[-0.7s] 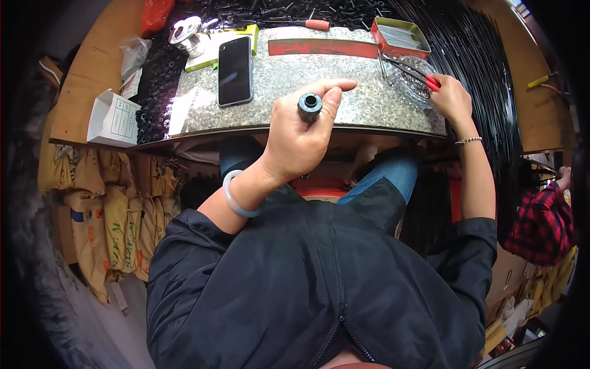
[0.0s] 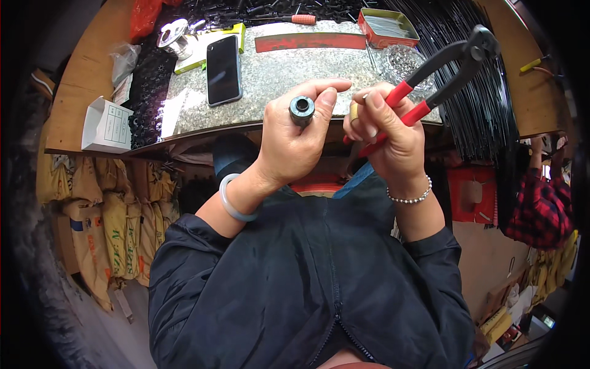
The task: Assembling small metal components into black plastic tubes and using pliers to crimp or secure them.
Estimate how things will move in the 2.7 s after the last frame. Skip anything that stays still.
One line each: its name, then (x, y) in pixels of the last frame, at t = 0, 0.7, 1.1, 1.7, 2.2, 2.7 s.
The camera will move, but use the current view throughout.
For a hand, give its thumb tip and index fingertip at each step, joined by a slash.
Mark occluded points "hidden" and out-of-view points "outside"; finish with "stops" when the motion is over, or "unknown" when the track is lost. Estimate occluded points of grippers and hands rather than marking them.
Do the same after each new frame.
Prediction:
black plastic tube: (301, 111) (307, 118) (305, 116) (308, 114) (302, 99) (286, 81)
red-handled pliers: (424, 90) (318, 198) (325, 197) (332, 200) (357, 50) (351, 122)
small metal pin: (365, 96) (322, 119) (318, 118) (321, 117) hidden hidden
left hand: (332, 94)/(342, 91) (339, 103)/(348, 99) (339, 102)/(348, 98) (340, 99)/(349, 99) (332, 83)/(345, 77) (316, 61)/(332, 58)
right hand: (377, 91)/(353, 98) (323, 129)/(332, 116) (316, 127)/(326, 113) (318, 123)/(332, 112) (317, 96)/(327, 72) (382, 157)/(360, 125)

